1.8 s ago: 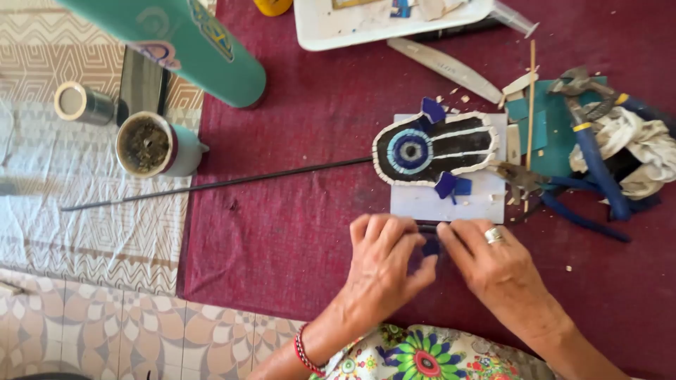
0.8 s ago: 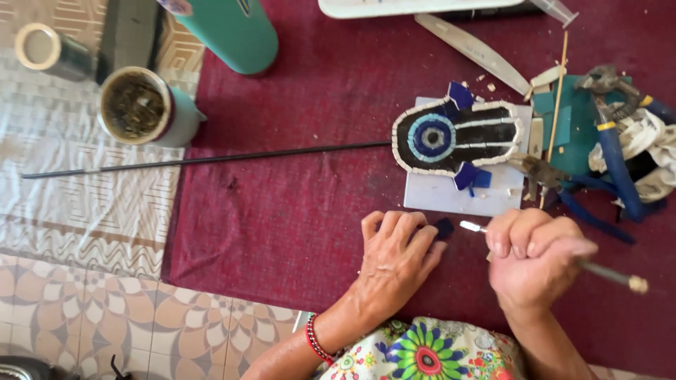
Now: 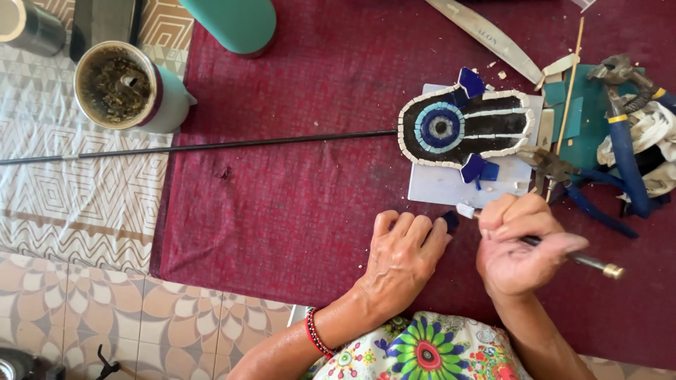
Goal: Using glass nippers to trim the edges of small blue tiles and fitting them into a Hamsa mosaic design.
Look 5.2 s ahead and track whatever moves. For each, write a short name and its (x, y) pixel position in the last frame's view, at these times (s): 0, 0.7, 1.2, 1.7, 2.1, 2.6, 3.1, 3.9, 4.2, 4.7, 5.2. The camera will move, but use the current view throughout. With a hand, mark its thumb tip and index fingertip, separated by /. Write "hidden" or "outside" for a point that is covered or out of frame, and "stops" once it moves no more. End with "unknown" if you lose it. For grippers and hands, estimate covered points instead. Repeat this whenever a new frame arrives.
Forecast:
pen-style glass cutter with brass end: (539, 242) (560, 250) (573, 257) (546, 256) (510, 245) (506, 237) (497, 242) (485, 248) (499, 240) (498, 245) (503, 254)
small dark blue glass tile: (450, 221) (463, 231) (474, 240) (441, 216) stops
left hand: (447, 228)/(439, 231) (452, 224)/(440, 236) (457, 228)/(440, 258) (445, 219)/(421, 238) (427, 236)/(436, 224) (428, 230)/(432, 226) (427, 229)/(432, 222) (430, 229)/(431, 230) stops
right hand: (577, 245)/(504, 240) (598, 258)/(549, 247) (618, 268)/(559, 254) (564, 265)/(526, 255) (519, 241)/(492, 250) (513, 222)/(494, 245) (499, 225)/(483, 245) (479, 230)/(473, 250) (495, 219)/(487, 242) (502, 224)/(481, 249) (508, 237)/(488, 260)

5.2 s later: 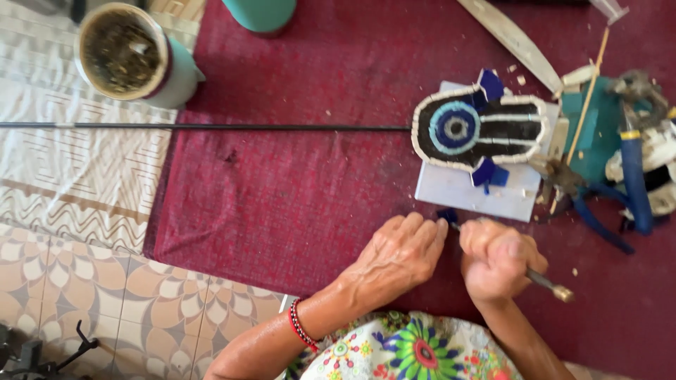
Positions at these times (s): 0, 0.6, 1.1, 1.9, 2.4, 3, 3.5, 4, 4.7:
pen-style glass cutter with brass end: (511, 261) (584, 268) (556, 261) (534, 253) (527, 253) (523, 253) (522, 259) (521, 271) (580, 256)
small dark blue glass tile: (447, 215) (457, 217) (468, 224) stops
left hand: (437, 234)/(442, 230) (441, 218)/(433, 234) (464, 230)/(460, 209) (456, 242)/(459, 229) (455, 240)/(456, 231) (458, 237)/(456, 232) (458, 237)/(453, 236) (447, 241)/(451, 238) (460, 238)/(447, 223)
right hand: (519, 244)/(494, 265) (613, 250)/(571, 271) (576, 251)/(538, 266) (545, 233)/(516, 255) (533, 233)/(509, 254) (518, 230)/(507, 256) (520, 237)/(503, 260) (525, 253)/(500, 275) (579, 274)/(563, 251)

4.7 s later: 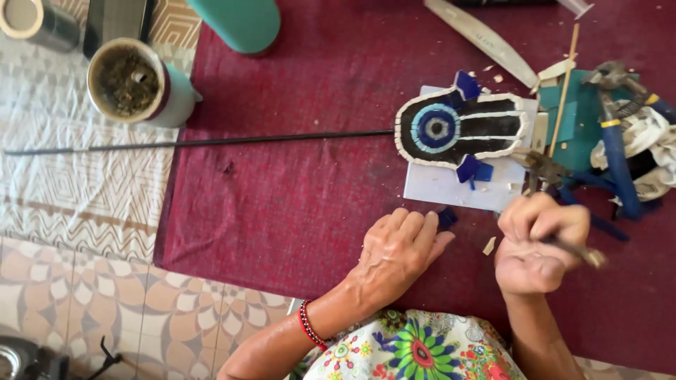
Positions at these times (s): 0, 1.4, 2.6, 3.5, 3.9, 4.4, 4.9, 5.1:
pen-style glass cutter with brass end: (558, 243) (472, 223) stops
small dark blue glass tile: (447, 217) (489, 160) (495, 145) (492, 142) (491, 144) (470, 133) (477, 144) (481, 142)
blue-handled flat-jaw pliers: (565, 182) (568, 175) (602, 164) (519, 182) (518, 182) (542, 180) (540, 181) (535, 181)
left hand: (445, 232)/(432, 219) (486, 171)/(487, 144) (482, 147)/(484, 134) (482, 143)/(495, 136) (484, 144)/(495, 140) (462, 123)/(464, 126) (476, 147)/(482, 130) (475, 148)/(487, 124)
right hand: (552, 259)/(542, 239) (587, 192)/(575, 164) (581, 205)/(559, 216) (528, 221)/(526, 210) (520, 224)/(524, 213) (546, 224)/(549, 212) (543, 223)/(547, 210) (543, 222)/(541, 213)

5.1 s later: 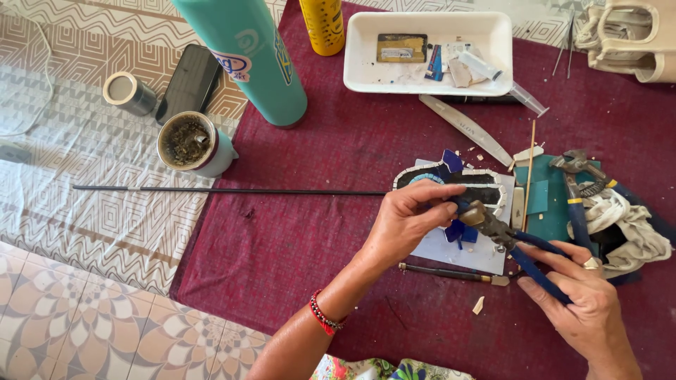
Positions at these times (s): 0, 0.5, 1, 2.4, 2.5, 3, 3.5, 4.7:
blue-handled flat-jaw pliers: (512, 242) (506, 238) (504, 239) (526, 241) (525, 241) (514, 243) (512, 245) (517, 243)
left hand: (455, 208)/(463, 190) (456, 207)/(462, 194) (457, 207)/(461, 197) (452, 211)/(458, 199) (456, 214)/(461, 194) (457, 217)/(469, 206) (455, 216)/(469, 207) (434, 237)/(441, 232)
right hand: (521, 279)/(520, 272) (516, 276)/(517, 270) (514, 281)/(520, 271) (534, 284)/(542, 284) (532, 285)/(540, 285) (525, 284)/(529, 276) (520, 287)/(527, 275) (527, 277)/(545, 286)

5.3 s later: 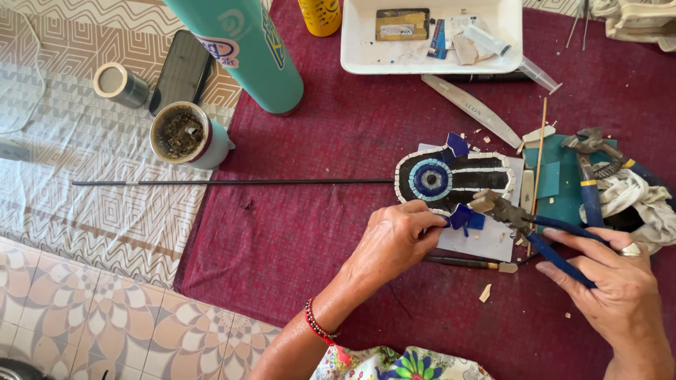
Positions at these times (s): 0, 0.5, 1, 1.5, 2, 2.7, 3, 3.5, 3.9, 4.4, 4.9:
small dark blue glass tile: hidden hidden hidden hidden (427, 164) (437, 151) (437, 151) (443, 151) (451, 172) (463, 202) (452, 199)
blue-handled flat-jaw pliers: (529, 225) (534, 222) (565, 196) (553, 200) (551, 203) (546, 211) (546, 211) (548, 209) (547, 204) (543, 199) (537, 195)
left hand: (433, 228)/(443, 225) (424, 206)/(426, 203) (423, 214)/(437, 217) (421, 224)/(421, 225) (423, 166)/(423, 161) (430, 153)/(432, 148) (429, 152)/(433, 148) (438, 150)/(438, 145) (454, 175)/(456, 175) (455, 207)/(461, 200) (445, 205)/(450, 199)
right hand: (541, 262)/(553, 259) (540, 258)/(566, 269) (570, 237)/(582, 242) (558, 243)/(580, 242) (557, 244)/(576, 243) (552, 254)/(572, 250) (552, 254)/(572, 250) (555, 245)/(574, 246) (559, 245)/(575, 243) (556, 250)/(564, 244) (548, 249)/(556, 244)

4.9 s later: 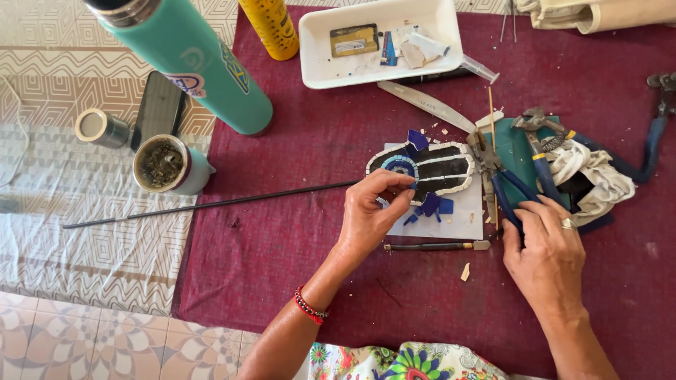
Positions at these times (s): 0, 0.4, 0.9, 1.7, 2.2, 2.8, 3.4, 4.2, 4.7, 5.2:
small dark blue glass tile: (415, 186) (425, 192) (542, 202) outside (588, 175) (433, 241) (407, 239) (404, 240) (409, 240) (410, 240)
black wheeled glass nippers with blue grips: (665, 113) (665, 113) (665, 113) outside outside (473, 284) (453, 278) (441, 280) stops
left hand: (410, 192)/(413, 186) (419, 196)/(425, 189) (533, 207)/(539, 196) outside (628, 208)/(630, 194) (431, 248)/(434, 233) (406, 246)/(407, 232) (408, 249)/(406, 236) (410, 248)/(411, 233) (411, 248)/(411, 233)
right hand: (511, 219)/(517, 213) (507, 220)/(512, 212) (514, 224)/(520, 217) (666, 161)/outside outside (466, 339)/(449, 309) (458, 330)/(438, 305) (446, 339)/(424, 320) (446, 335)/(429, 317) (446, 341)/(431, 322)

